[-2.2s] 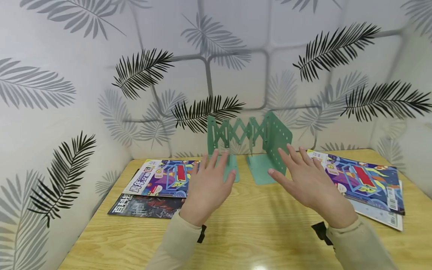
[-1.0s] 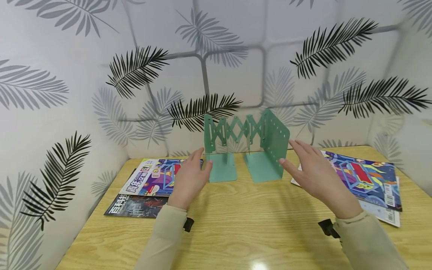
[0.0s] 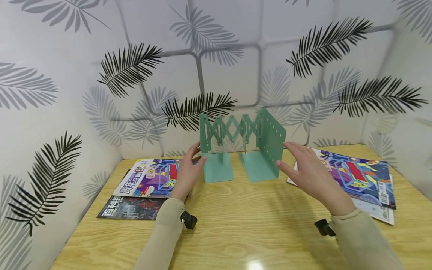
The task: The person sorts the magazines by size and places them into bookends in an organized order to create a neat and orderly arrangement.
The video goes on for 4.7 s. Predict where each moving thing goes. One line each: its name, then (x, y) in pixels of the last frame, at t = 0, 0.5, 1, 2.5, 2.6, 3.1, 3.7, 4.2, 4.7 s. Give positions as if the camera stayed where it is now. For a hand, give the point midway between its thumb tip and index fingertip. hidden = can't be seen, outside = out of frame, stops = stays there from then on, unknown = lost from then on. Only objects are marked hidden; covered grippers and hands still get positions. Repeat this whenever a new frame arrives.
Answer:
right hand: (275, 152) (277, 153) (280, 155) (298, 155) (300, 156) (306, 160) (310, 165) (313, 173) (314, 177)

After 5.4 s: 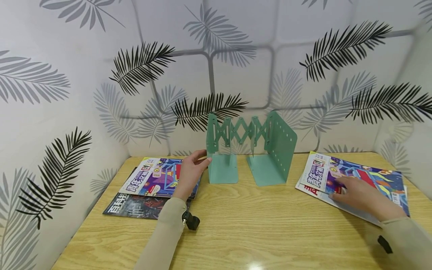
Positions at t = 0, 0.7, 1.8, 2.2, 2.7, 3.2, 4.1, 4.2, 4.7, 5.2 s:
colorful purple magazine with yellow back cover: (356, 180) (357, 179) (357, 177) (358, 175) (358, 172) (357, 171) (339, 168) (339, 167) (339, 162) (339, 157)
right hand: (323, 185) (324, 184) (329, 184) (331, 183) (333, 182) (334, 181) (331, 172) (330, 170) (333, 165) (336, 161)

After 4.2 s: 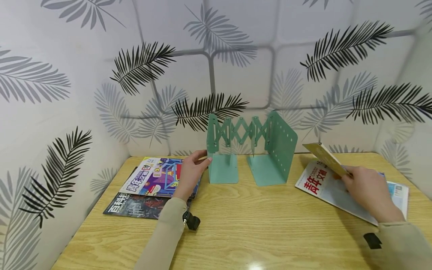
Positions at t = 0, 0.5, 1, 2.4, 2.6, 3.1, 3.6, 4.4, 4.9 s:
colorful purple magazine with yellow back cover: (339, 167) (339, 163) (340, 158) (339, 150) (339, 150) (339, 152) (335, 155) (332, 162) (331, 166)
right hand: (331, 170) (333, 165) (336, 162) (340, 157) (339, 158) (338, 163) (338, 166) (338, 173) (338, 179)

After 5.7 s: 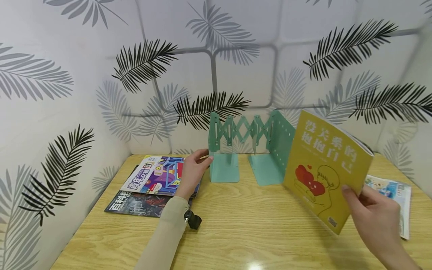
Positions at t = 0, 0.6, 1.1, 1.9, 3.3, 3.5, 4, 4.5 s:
colorful purple magazine with yellow back cover: (325, 168) (315, 163) (308, 159) (297, 154) (282, 149) (282, 148) (278, 147) (275, 146)
right hand: (333, 180) (322, 175) (314, 169) (304, 163) (290, 157) (289, 157) (283, 155) (279, 152)

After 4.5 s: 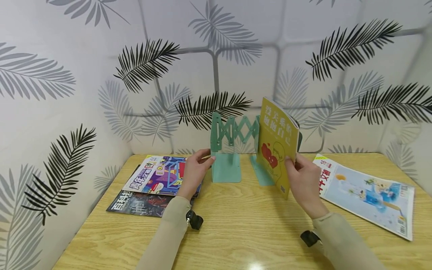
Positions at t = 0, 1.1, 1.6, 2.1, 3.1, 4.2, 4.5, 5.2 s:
colorful purple magazine with yellow back cover: (277, 146) (270, 144) (268, 142) (267, 141) stops
right hand: (282, 153) (271, 150) (269, 148) (267, 146) (263, 144) (264, 150) (266, 154) (282, 168)

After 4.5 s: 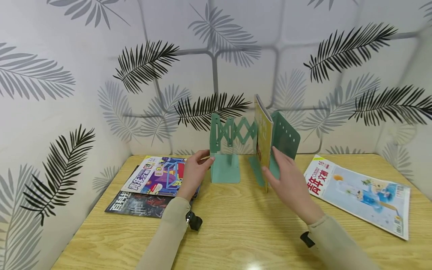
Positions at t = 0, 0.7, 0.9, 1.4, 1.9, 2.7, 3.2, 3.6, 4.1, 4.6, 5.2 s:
right hand: (265, 155) (280, 169) (285, 171) (295, 175) (308, 181) (314, 186) (314, 188) (316, 192) (315, 193) (316, 190) (320, 190)

